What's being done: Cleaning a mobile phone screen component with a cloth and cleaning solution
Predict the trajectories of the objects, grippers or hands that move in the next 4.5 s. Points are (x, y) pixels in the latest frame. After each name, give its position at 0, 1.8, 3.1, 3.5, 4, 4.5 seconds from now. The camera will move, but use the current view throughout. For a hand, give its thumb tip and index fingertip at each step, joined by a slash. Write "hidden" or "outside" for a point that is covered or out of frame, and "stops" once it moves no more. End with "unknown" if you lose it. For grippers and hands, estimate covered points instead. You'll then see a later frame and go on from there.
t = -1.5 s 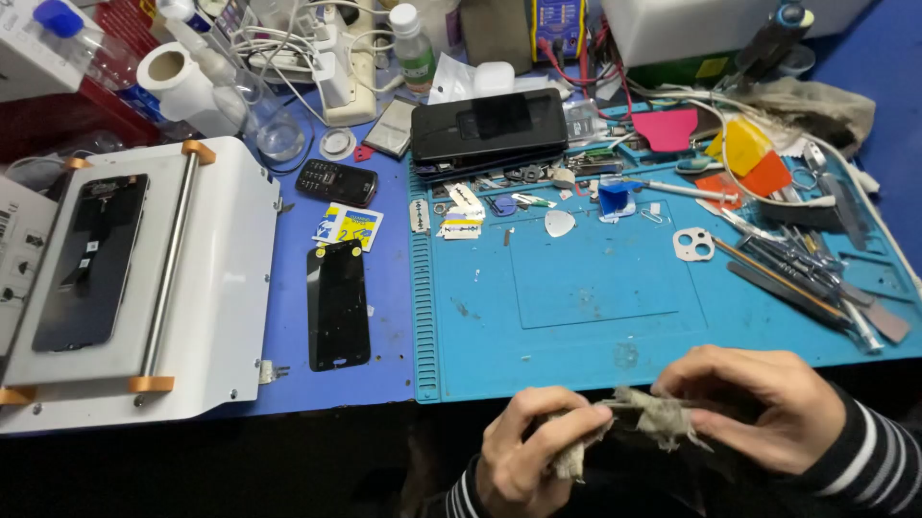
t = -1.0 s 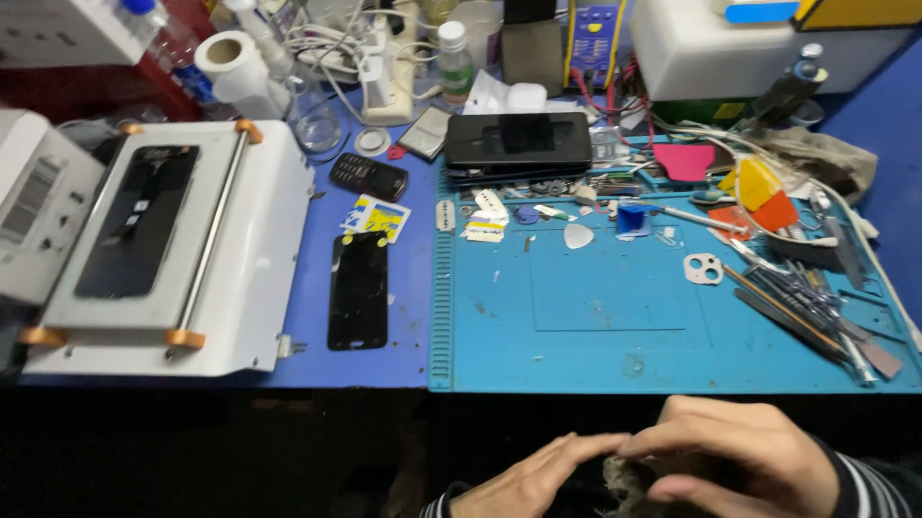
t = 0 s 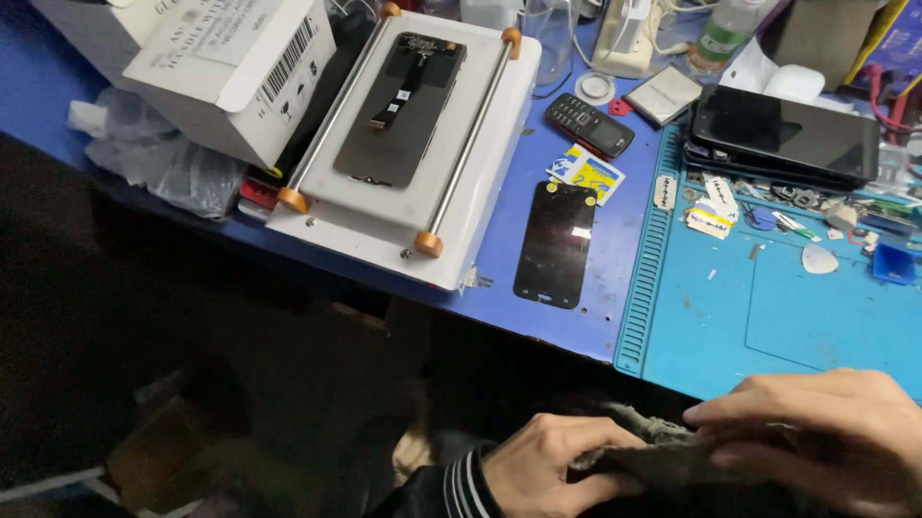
grey cleaning cloth: (655, 453) (625, 335) (440, 262) (434, 272) (384, 276) (529, 263)
clear plastic spray bottle: (549, 46) (549, 46) (549, 46) (549, 46) (591, 180) (665, 415)
left hand: (632, 483)/(646, 456) (496, 362)/(534, 363) (392, 260)/(380, 263) (435, 302)/(404, 280) (396, 295)/(372, 283) (533, 231)/(502, 236)
right hand: (718, 460)/(687, 418) (646, 346)/(650, 299) (480, 298)/(506, 295) (578, 35)/outside unknown

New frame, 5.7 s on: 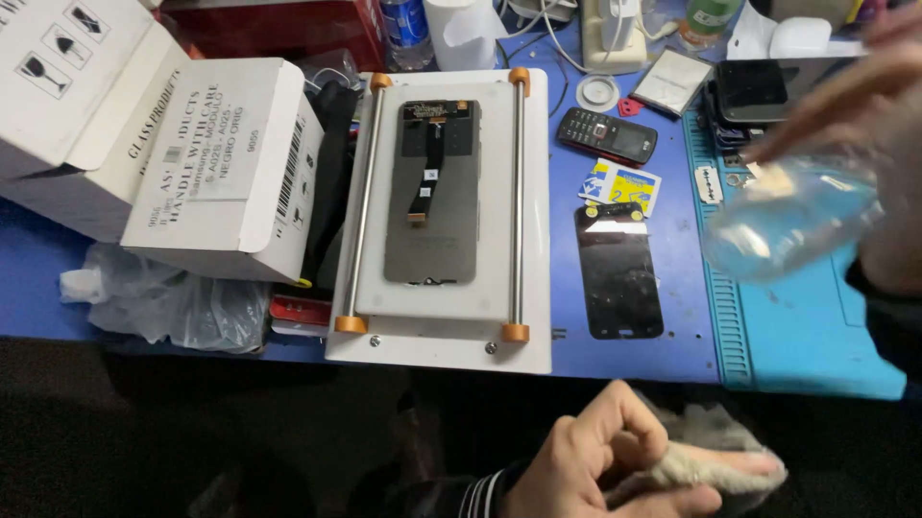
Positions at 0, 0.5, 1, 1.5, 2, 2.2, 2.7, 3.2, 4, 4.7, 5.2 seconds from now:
grey cleaning cloth: (699, 458) (542, 397) (531, 335) (479, 315) (592, 331) (601, 334) (561, 122) (464, 162) (458, 216) (451, 209) (447, 221)
clear plastic spray bottle: (795, 213) (585, 18) (555, 53) stops
left hand: (693, 483)/(641, 450) (527, 427)/(524, 440) (532, 345)/(498, 338) (431, 265)/(431, 235) (547, 333)/(560, 309) (545, 376)/(586, 320) (418, 307)/(415, 291) (353, 253)/(374, 224) (335, 258)/(380, 231) (417, 262)/(400, 205) (427, 260)/(398, 202)
right hand: (814, 128)/(800, 172) outside (594, 369)/(545, 298) (536, 293)/(531, 313) (620, 298)/(589, 300) (623, 349)/(581, 318) (564, 148)/(531, 117) (461, 184)/(448, 164) (471, 242)/(431, 236) (458, 235)/(431, 224) (440, 257)/(419, 240)

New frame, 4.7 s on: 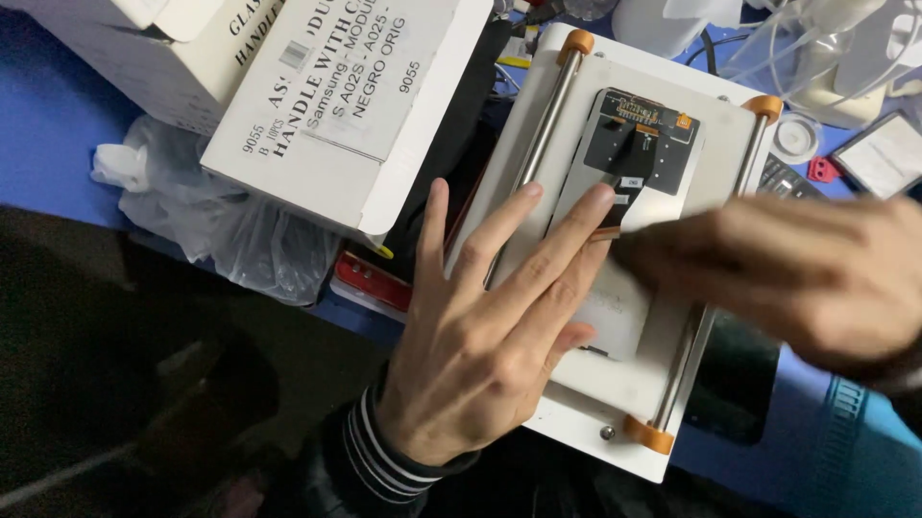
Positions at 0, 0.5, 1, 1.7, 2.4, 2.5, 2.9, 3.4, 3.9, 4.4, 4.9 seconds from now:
grey cleaning cloth: (663, 256) (671, 283) (684, 241) (661, 260) (675, 267) (666, 222) (666, 224) (667, 185) (640, 184) (598, 290) (603, 286)
left hand: (602, 319)/(606, 233) (606, 312)/(606, 230) (600, 312)/(603, 227) (600, 322)/(605, 235) (594, 305)/(610, 227) (596, 310)/(609, 229) (591, 305)/(604, 230) (592, 318)/(609, 228) (505, 296)/(503, 223) (481, 302)/(533, 240) (483, 293)/(534, 240)
right hand: (657, 292)/(626, 265) (640, 327)/(610, 286) (646, 277)/(634, 241) (653, 296)/(632, 261) (627, 278)/(619, 240) (627, 256)/(643, 234) (631, 238)/(638, 229) (636, 218)/(653, 207) (633, 232)/(595, 184) (592, 292)/(553, 266) (583, 287)/(564, 255)

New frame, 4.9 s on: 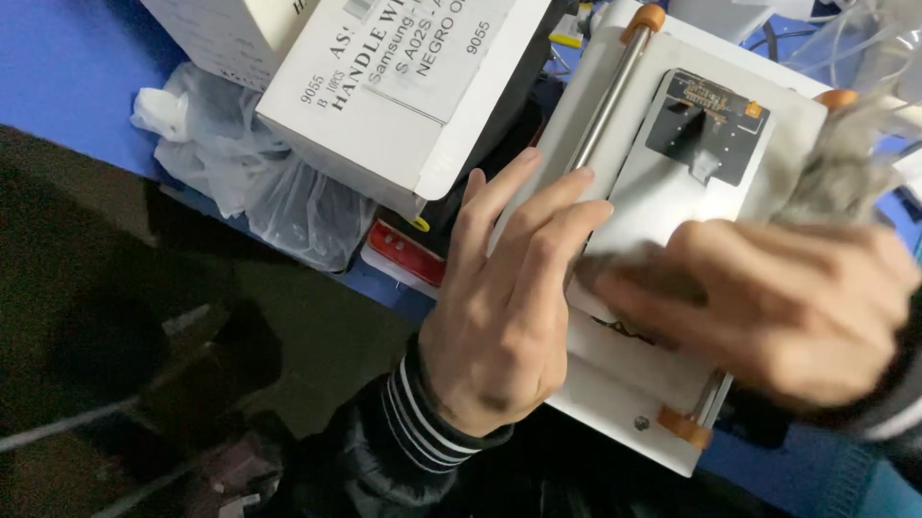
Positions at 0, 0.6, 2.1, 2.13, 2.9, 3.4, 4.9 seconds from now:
grey cleaning cloth: (655, 273) (657, 314) (751, 330) (773, 299) (841, 107) (843, 107) (788, 211)
left hand: (542, 266)/(599, 216) (558, 263)/(610, 219) (593, 268)/(645, 211) stops
right hand: (633, 273)/(617, 238) (658, 324)/(619, 289) (769, 346)/(731, 323) (812, 312)/(752, 289) (823, 121)/(785, 119) (835, 122)/(782, 133) (784, 203)/(742, 216)

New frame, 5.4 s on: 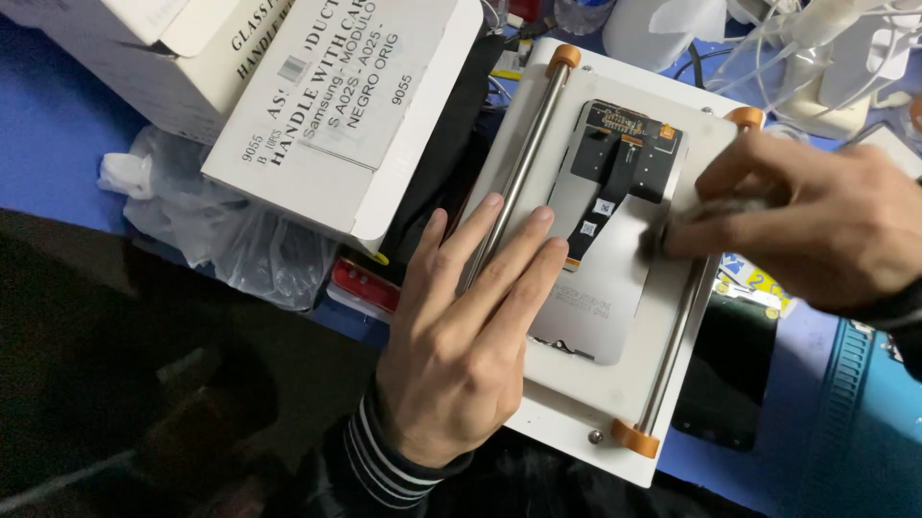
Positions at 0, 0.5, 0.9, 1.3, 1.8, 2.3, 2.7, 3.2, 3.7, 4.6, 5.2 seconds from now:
grey cleaning cloth: (706, 216) (705, 203) (722, 177) (724, 169) (700, 180) (696, 182) (672, 254) (660, 272) (664, 248) (678, 286) (610, 382)
left hand: (510, 298)/(560, 243) (509, 299)/(560, 243) (506, 298)/(559, 244) (513, 302)/(559, 248) (507, 307)/(558, 246) (506, 299)/(555, 244) (504, 299)/(553, 245) (506, 293)/(553, 243) (503, 297)/(552, 246) (509, 300)/(546, 255) (495, 307)/(538, 270)
right hand: (708, 207)/(674, 227) (703, 205)/(679, 213) (733, 195)/(699, 189) (711, 186)/(702, 166) (705, 197)/(687, 187) (705, 191)/(680, 201) (679, 241)/(657, 255) (669, 269)/(656, 287) (661, 271)/(653, 280) (699, 322)/(665, 280) (614, 436)/(566, 374)

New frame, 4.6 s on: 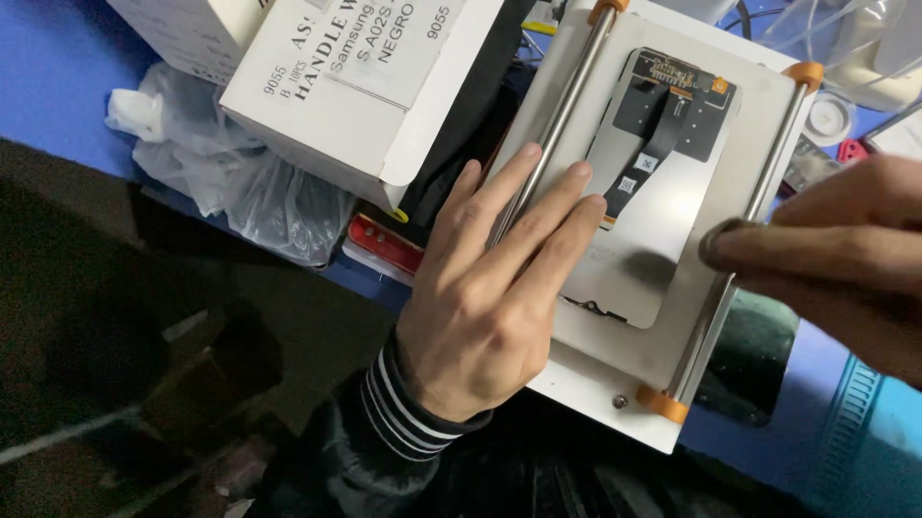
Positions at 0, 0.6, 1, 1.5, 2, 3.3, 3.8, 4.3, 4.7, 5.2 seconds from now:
grey cleaning cloth: (732, 239) (655, 336) (638, 329) (629, 339) (644, 358) (622, 333) (611, 332) (615, 337) (640, 347) (797, 361)
left hand: (549, 247)/(592, 199) (535, 254)/(583, 216) (548, 250)/(583, 230) (552, 254)/(581, 224) (555, 257)/(581, 221) (549, 256)/(587, 217) (554, 253)/(582, 218) (542, 254)/(582, 216) (538, 251)/(577, 216) (527, 257)/(578, 213)
right hand: (751, 278)/(719, 231) (656, 392)/(608, 327) (639, 363)/(593, 314) (661, 348)/(596, 322) (680, 379)/(611, 334) (661, 351)/(593, 326) (652, 361)/(594, 332) (658, 363)/(595, 331) (687, 369)/(609, 332) (801, 430)/(771, 389)

